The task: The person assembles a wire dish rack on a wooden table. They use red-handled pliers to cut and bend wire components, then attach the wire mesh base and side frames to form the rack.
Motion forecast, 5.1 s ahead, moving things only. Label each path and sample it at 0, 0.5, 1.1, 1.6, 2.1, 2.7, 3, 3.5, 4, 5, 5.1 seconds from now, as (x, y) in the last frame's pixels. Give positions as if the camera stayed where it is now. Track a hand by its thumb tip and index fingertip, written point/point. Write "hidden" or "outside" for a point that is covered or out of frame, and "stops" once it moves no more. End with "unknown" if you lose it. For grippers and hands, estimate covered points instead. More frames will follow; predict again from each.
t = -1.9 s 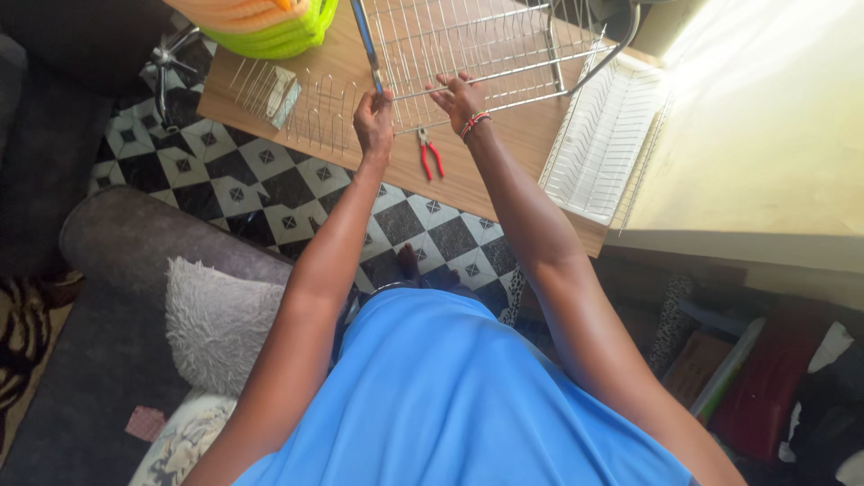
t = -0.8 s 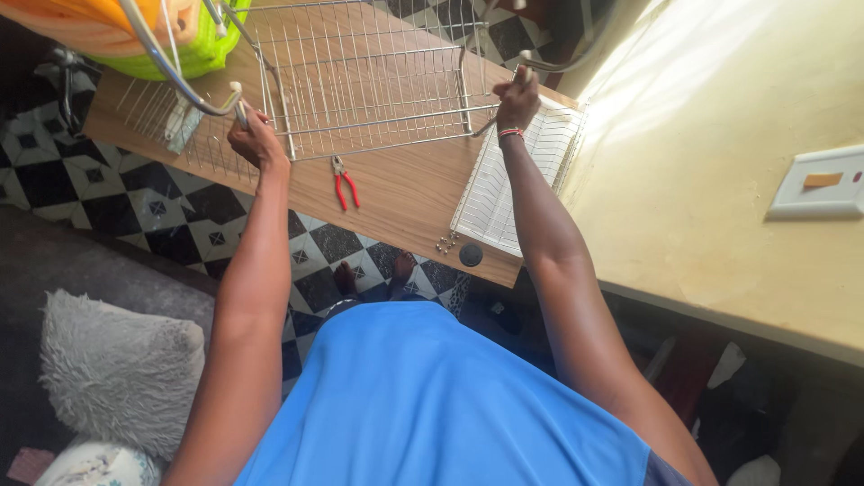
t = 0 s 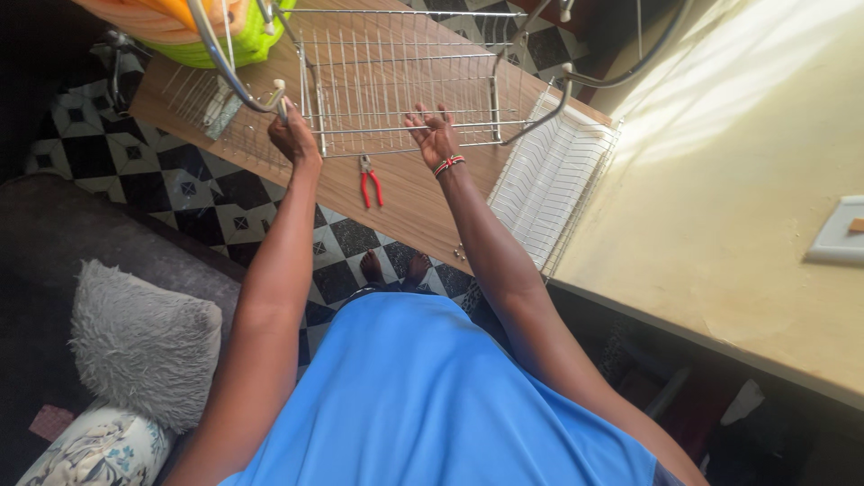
chrome dish rack frame with curved sides: (402, 81) (405, 78) (401, 76) (393, 74) (401, 77) (405, 80) (409, 83) (409, 85) (413, 91) (417, 98) (416, 100)
flat wire mesh shelf: (408, 70) (414, 56) (407, 58) (401, 56) (409, 63) (414, 67) (417, 67) (415, 70) (423, 71) (418, 85) (417, 85)
left hand: (282, 96)/(297, 129) (288, 98)/(310, 117) (293, 109)/(318, 122) (291, 119)/(300, 122) (287, 118)/(289, 116) (283, 45)/(262, 28) (282, 18)/(284, 38) (279, 25)/(277, 26) (280, 32)/(278, 24) (300, 118)/(320, 136) (298, 118)/(320, 135)
right hand: (431, 114)/(438, 104) (432, 105)/(442, 89) (431, 96)/(441, 81) (428, 105)/(439, 85) (427, 110)/(441, 93) (440, 109)/(440, 97) (443, 117)/(450, 91) (425, 122)/(455, 93) (438, 114)/(459, 90) (415, 116)/(444, 104) (413, 118)/(443, 94)

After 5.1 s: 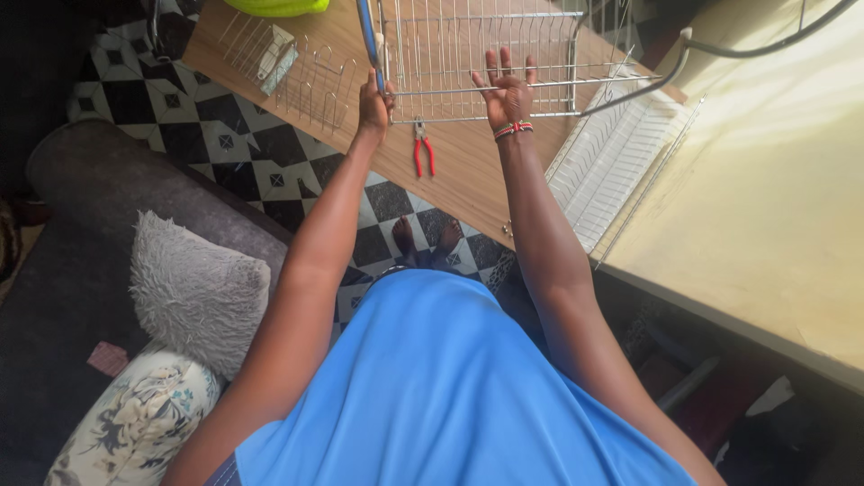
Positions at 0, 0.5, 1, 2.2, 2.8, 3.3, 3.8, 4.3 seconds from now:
chrome dish rack frame with curved sides: (486, 54) (489, 49) (488, 45) (494, 44) (509, 76) stops
flat wire mesh shelf: (505, 38) (506, 30) (515, 22) (539, 61) (524, 104) (503, 157) (536, 227) (611, 297)
left hand: (367, 66)/(387, 87) (366, 63)/(383, 88) (363, 65)/(382, 86) (398, 113)/(400, 103) (410, 129)/(411, 126) (424, 161)/(431, 171) (455, 259)/(460, 251) (524, 322)/(531, 312)
right hand: (496, 77)/(531, 51) (499, 79)/(530, 52) (505, 72)/(538, 39) (558, 102)/(570, 61) (569, 140)/(572, 101) (546, 189)/(537, 145) (585, 300)/(613, 243) (640, 359)/(641, 338)

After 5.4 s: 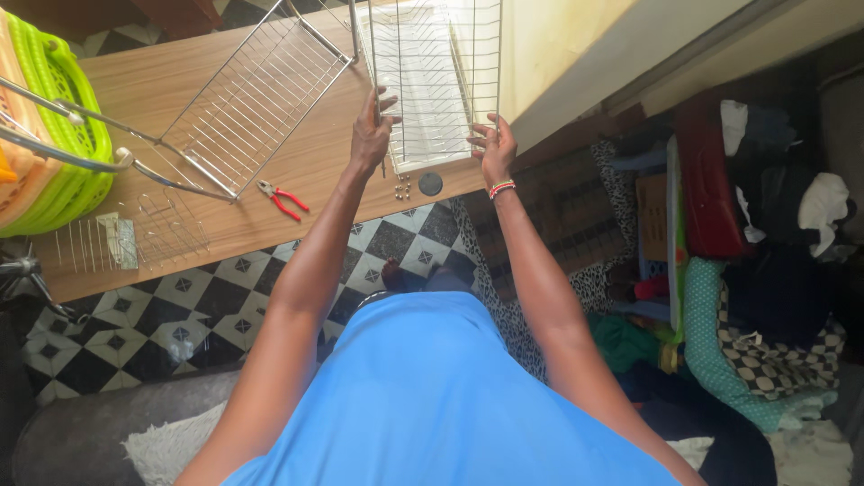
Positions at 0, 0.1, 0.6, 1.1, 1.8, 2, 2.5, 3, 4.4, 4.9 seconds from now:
chrome dish rack frame with curved sides: (250, 105) (250, 105) (250, 105) (250, 105) (250, 105) (250, 105) (250, 105) (250, 105) (219, 94) (213, 98)
flat wire mesh shelf: (435, 74) (438, 74) (431, 95) (430, 105) (431, 98) (433, 90) (391, 75) stops
left hand: (387, 122)/(381, 88) (395, 121)/(386, 89) (402, 132)/(394, 107) (399, 131)/(385, 115) (392, 122)/(397, 122) (383, 127)/(378, 124) (300, 162)/(296, 151) (164, 211)/(149, 206) (120, 181)/(117, 178) (124, 192)/(101, 177)
right hand: (491, 131)/(488, 118) (492, 129)/(488, 117) (480, 138)/(491, 116) (480, 139)/(483, 107) (477, 141)/(480, 108) (476, 139)/(476, 110) (390, 134)/(376, 112) (282, 143)/(264, 129) (271, 1)/(285, 21) (268, 6)/(273, 21)

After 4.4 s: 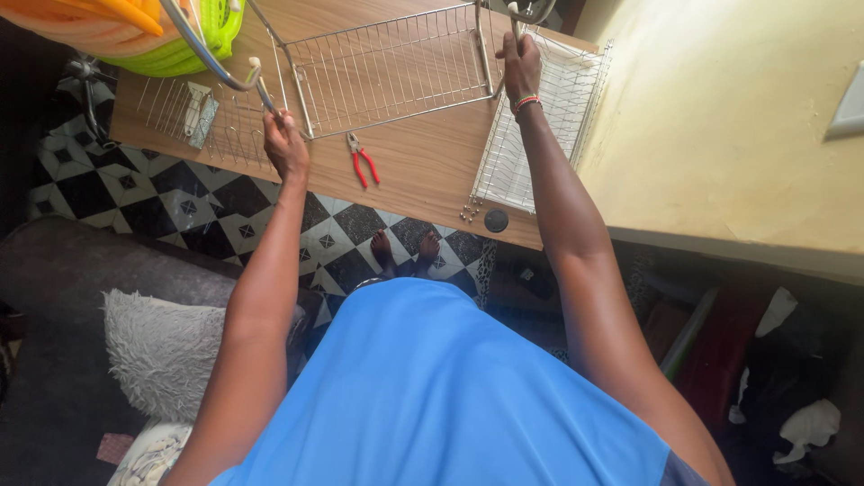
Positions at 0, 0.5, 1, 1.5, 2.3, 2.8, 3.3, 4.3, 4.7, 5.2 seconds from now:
chrome dish rack frame with curved sides: (389, 62) (385, 66) (379, 71) (373, 72) (377, 85) (393, 104) (388, 104) (352, 98) stops
red-handled pliers: (360, 158) (360, 158) (360, 158) (360, 158) (360, 158) (360, 158) (367, 150) (421, 138) (459, 173) (440, 212)
left hand: (287, 117)/(284, 111) (287, 129)/(273, 105) (269, 121)/(278, 114) (273, 134)/(275, 121) (277, 163)/(283, 161) (292, 153)/(304, 164) (295, 154)/(303, 164) (389, 151)/(400, 141) (410, 195)/(421, 192) (388, 248)/(398, 248)
right hand: (510, 32)/(508, 52) (504, 35)/(498, 46) (500, 51)/(496, 44) (497, 62)/(519, 31) (320, 181)/(305, 148) (329, 185)/(310, 149) (339, 170)/(328, 146) (408, 169)/(407, 166) (451, 206)/(444, 193) (401, 241)/(431, 238)

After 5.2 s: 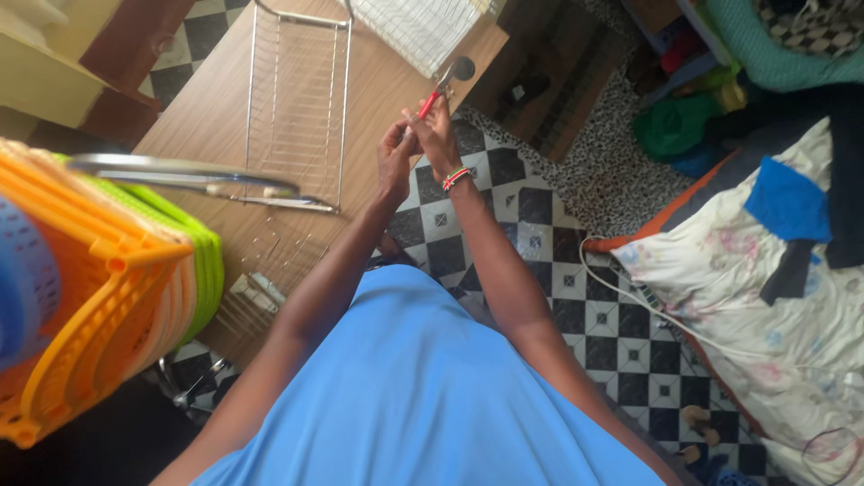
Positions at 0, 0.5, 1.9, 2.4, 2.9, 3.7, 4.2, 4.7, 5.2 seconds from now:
chrome dish rack frame with curved sides: (290, 111) (290, 111) (291, 193) (286, 197) stops
red-handled pliers: (436, 97) (393, 156) (342, 229) stops
left hand: (413, 128)/(420, 122) (352, 196)/(358, 184) (311, 200)/(331, 200) (311, 199)/(326, 201) stops
right hand: (412, 111)/(429, 88) (380, 167)/(381, 148) (332, 230)/(322, 230) (327, 229)/(319, 228) (330, 230)/(321, 233) (323, 235)/(315, 231) (324, 230)/(315, 230) (325, 229)/(314, 231) (326, 233)/(323, 238)

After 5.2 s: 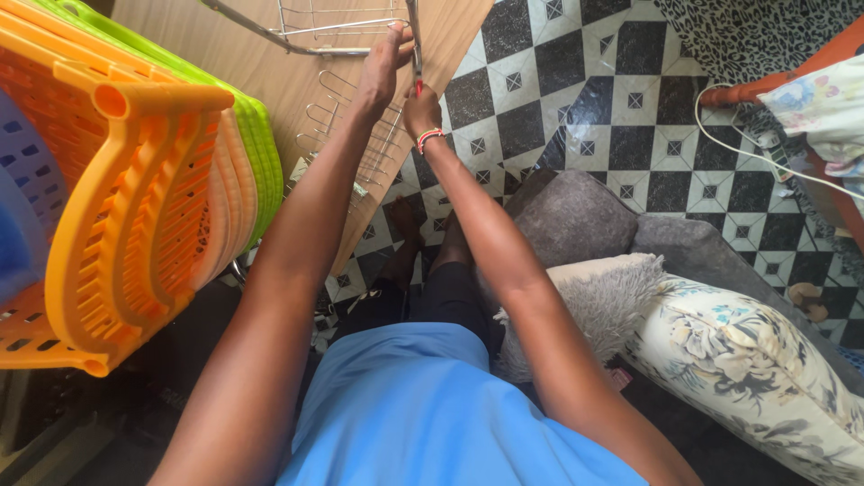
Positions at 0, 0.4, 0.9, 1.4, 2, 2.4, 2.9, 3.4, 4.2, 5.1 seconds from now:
red-handled pliers: (417, 84) (416, 84) (429, 89) (451, 102) (456, 105) (447, 89) (445, 71) (442, 67) (440, 49) (440, 49)
left hand: (391, 25)/(411, 31) (391, 24)/(408, 28) (397, 36)/(407, 32) (415, 40)/(419, 46) (394, 46)/(420, 51) (407, 46)/(420, 55) (404, 49)/(424, 60) (409, 49)/(418, 63) (392, 59)/(407, 54) (401, 62)/(418, 64)
right hand: (412, 85)/(405, 93) (411, 84)/(399, 83) (421, 97)/(417, 91) (446, 106)/(441, 96) (451, 109)/(445, 99) (435, 100)/(435, 98) (426, 90)/(458, 62) (424, 99)/(450, 66) (423, 68)/(415, 56) (434, 86)/(432, 55)

